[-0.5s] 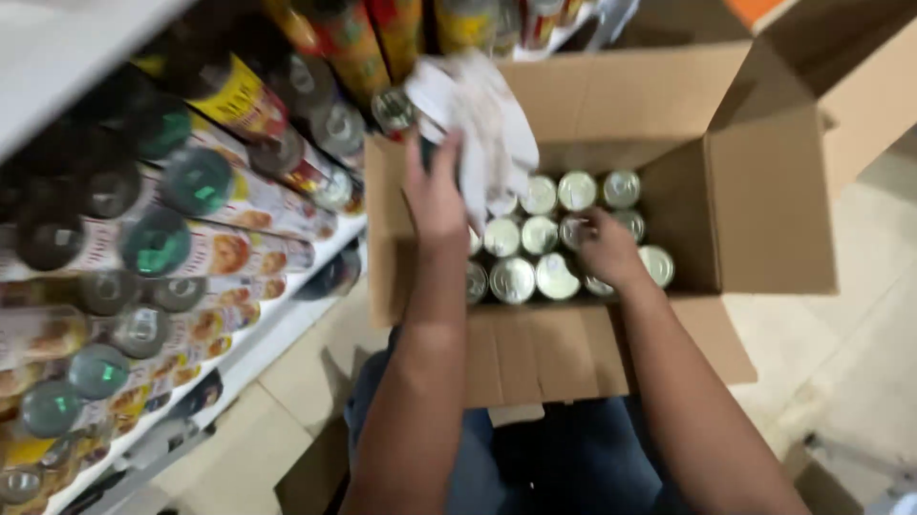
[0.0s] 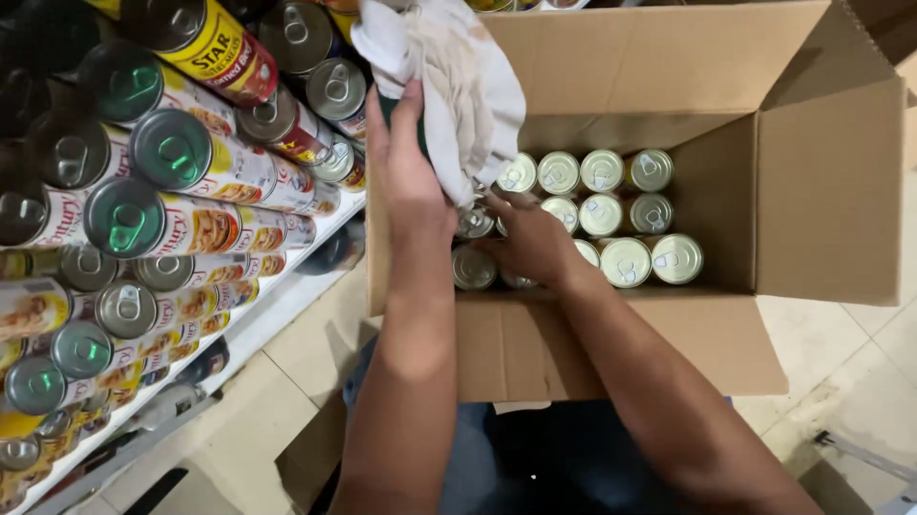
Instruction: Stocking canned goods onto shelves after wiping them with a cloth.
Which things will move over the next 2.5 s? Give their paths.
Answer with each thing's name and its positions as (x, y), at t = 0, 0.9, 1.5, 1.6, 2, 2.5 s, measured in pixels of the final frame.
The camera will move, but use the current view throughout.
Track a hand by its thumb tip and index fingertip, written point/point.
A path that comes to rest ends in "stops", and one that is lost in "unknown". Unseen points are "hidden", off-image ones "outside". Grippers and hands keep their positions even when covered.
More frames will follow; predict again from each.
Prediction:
white cloth: (451, 93) (453, 90) (539, 189) (536, 190) (528, 104) (531, 97)
yellow-labeled can: hidden (510, 207) (584, 176) (582, 170) (557, 175) (561, 159)
left hand: (409, 92)/(388, 64) (419, 92)/(412, 64) (538, 132)/(555, 129) (532, 131)/(549, 132) (545, 149)/(523, 102) (530, 140)/(517, 106)
right hand: (475, 250)/(483, 201) (552, 193)/(549, 195) (633, 163)/(600, 158) (647, 152)/(607, 143) (585, 155)/(553, 149) (584, 172)/(572, 162)

